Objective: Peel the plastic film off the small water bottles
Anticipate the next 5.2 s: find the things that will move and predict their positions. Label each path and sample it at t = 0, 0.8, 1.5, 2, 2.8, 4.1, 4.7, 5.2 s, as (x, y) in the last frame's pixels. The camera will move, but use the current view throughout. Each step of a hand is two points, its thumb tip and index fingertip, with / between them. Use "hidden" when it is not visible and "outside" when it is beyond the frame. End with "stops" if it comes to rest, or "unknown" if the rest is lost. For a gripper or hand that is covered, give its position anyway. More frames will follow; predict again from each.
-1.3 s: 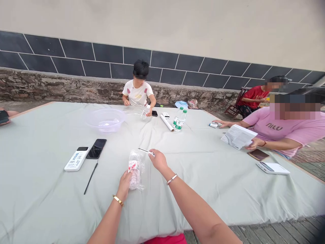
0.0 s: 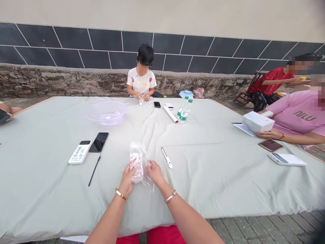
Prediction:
small water bottle with red label: (136, 164) (138, 161) (125, 168) (133, 167) (157, 136) (157, 136) (159, 124) (157, 114)
clear plastic film: (142, 166) (145, 166) (141, 175) (136, 177) (134, 178) (133, 165) (132, 156) (140, 161)
left hand: (137, 165)/(137, 162) (147, 164)/(144, 158) (118, 167)/(120, 166) (116, 166)/(118, 164) (118, 178)/(119, 181) (133, 150)/(132, 152) (132, 148)/(132, 146) (141, 155)/(140, 153)
right hand: (146, 163)/(146, 162) (153, 162)/(151, 167) (159, 161)/(157, 155) (131, 164)/(132, 162) (156, 143)/(161, 136) (152, 152)/(153, 146) (154, 129)/(158, 126) (151, 128)/(155, 125)

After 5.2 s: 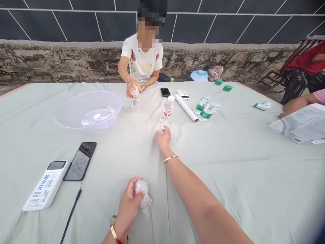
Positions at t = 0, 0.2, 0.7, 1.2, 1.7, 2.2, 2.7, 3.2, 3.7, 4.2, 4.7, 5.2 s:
small water bottle with red label: (135, 100) (135, 100) (135, 100) (135, 100) (135, 100) (135, 100) (137, 110) (139, 198) (137, 198) stops
white utility knife: (189, 195) (189, 195) (189, 195) (189, 195) (189, 195) (189, 195) (189, 195) (189, 195) (187, 184) (151, 172) (176, 199) (182, 197)
clear plastic film: (143, 195) (141, 195) (99, 114) (99, 114) (99, 114) hidden hidden hidden hidden hidden hidden hidden
clear plastic film: (135, 100) (135, 100) (135, 100) (135, 100) (135, 100) (135, 100) (137, 109) (140, 197) (138, 199) stops
left hand: (144, 190)/(142, 180) (141, 190)/(136, 180) (85, 113)/(94, 113) (144, 187)/(148, 177) (143, 185)/(148, 175) (148, 186)/(153, 181) (144, 180)/(150, 177) (138, 182)/(144, 183) (139, 184)/(137, 187) (136, 181)/(136, 183) (135, 181)/(136, 188) (136, 182)/(136, 186)
right hand: (158, 133)/(163, 127) (149, 164)/(148, 153) (148, 171)/(143, 163) (147, 171)/(141, 170) (148, 172)/(142, 170) (136, 117)/(142, 111) (135, 120)/(142, 116) (142, 211)/(140, 198) (188, 188)/(187, 180) (157, 174)/(153, 171) (181, 204)/(174, 196) (152, 189)/(156, 181)

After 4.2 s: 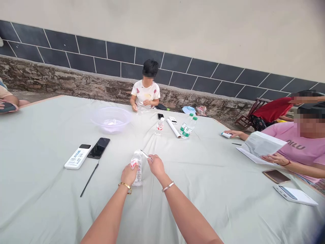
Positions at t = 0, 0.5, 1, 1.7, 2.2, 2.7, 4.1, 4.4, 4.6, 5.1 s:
small water bottle with red label: (137, 167) (136, 168) (136, 167) (134, 171) (131, 173) (132, 176) (123, 176) (127, 176) (130, 177) (140, 181)
white utility knife: (147, 156) (160, 174) (164, 173) stops
clear plastic film: (137, 167) (136, 168) (137, 167) (135, 171) (140, 178) (141, 185) (135, 185) stops
left hand: (136, 163)/(135, 168) (136, 163)/(135, 170) (136, 163)/(135, 169) (134, 168)/(131, 166) (126, 166)/(134, 169) (134, 170)/(129, 171) (113, 169)/(115, 173) (114, 171)/(112, 177) (108, 171)/(108, 175) (125, 175)/(122, 176)
right hand: (150, 159)/(147, 158) (162, 177)/(159, 174) (146, 168)/(149, 167) (140, 169)/(141, 175) (153, 168)/(154, 174) (153, 177)/(156, 183) (117, 175)/(130, 164) (123, 175)/(133, 164) unknown

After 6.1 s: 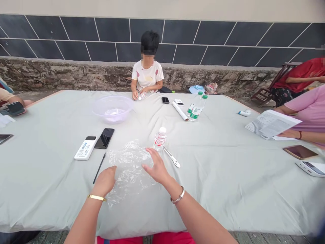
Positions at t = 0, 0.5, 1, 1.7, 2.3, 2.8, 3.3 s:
clear plastic film: (129, 171) (122, 179) (133, 177) (129, 172) (137, 173) (141, 169) (122, 120)
left hand: (112, 179)/(117, 169) (107, 164)/(107, 165) (110, 167)/(107, 169) (124, 157)/(117, 159) (138, 166)/(131, 168) (141, 167)/(138, 168) (120, 117)/(116, 117)
right hand: (146, 164)/(147, 147) (136, 189)/(136, 186) (158, 171)/(154, 173) (141, 187)/(137, 181) (140, 174)/(137, 171) (143, 167)/(143, 166) (163, 156)/(162, 156)

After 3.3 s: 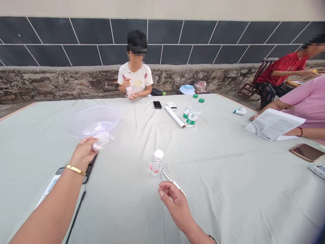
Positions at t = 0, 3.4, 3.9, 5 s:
small water bottle with red label: hidden (130, 176) (125, 195) (128, 197)
white utility knife: (173, 182) (173, 182) (173, 182) (152, 177)
clear plastic film: hidden (130, 173) (125, 191) (129, 198)
left hand: (99, 138)/(93, 138) outside/(101, 228) (123, 208)/(125, 191) (126, 191)/(125, 203)
right hand: (160, 188)/(159, 186) (123, 195)/(128, 179) (119, 224)/(124, 204) (155, 178)/(155, 174)

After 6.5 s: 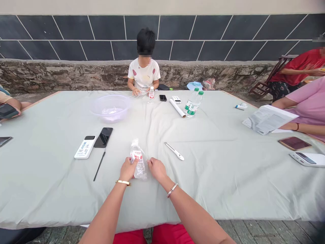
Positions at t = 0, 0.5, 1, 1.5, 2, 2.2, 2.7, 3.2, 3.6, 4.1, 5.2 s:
small water bottle with red label: (137, 159) (139, 160) (137, 162) (136, 161) (135, 161) (133, 162) (130, 162) (128, 160) (124, 160) (126, 161) (140, 157)
clear plastic film: (139, 161) (142, 164) (141, 167) (141, 168) (143, 166) (142, 164) (137, 165) (139, 166) (139, 165) (135, 162) (134, 161)
left hand: (137, 156)/(133, 159) (145, 162)/(138, 151) (142, 162)/(136, 151) (139, 162)/(133, 152) (136, 162)/(131, 152) (134, 162)/(130, 153) (125, 162)/(124, 155) (131, 163)/(124, 152) (123, 158)/(120, 158) (120, 158)/(122, 165) (118, 161)/(116, 170)
right hand: (150, 160)/(150, 166) (154, 164)/(154, 164) (151, 185)/(147, 187) (143, 161)/(140, 155) (151, 147)/(150, 149) (154, 146)/(153, 143) (137, 163)/(142, 153) (140, 167)/(144, 156) (150, 166)/(152, 155) (144, 155)/(143, 152) (140, 162)/(139, 151)

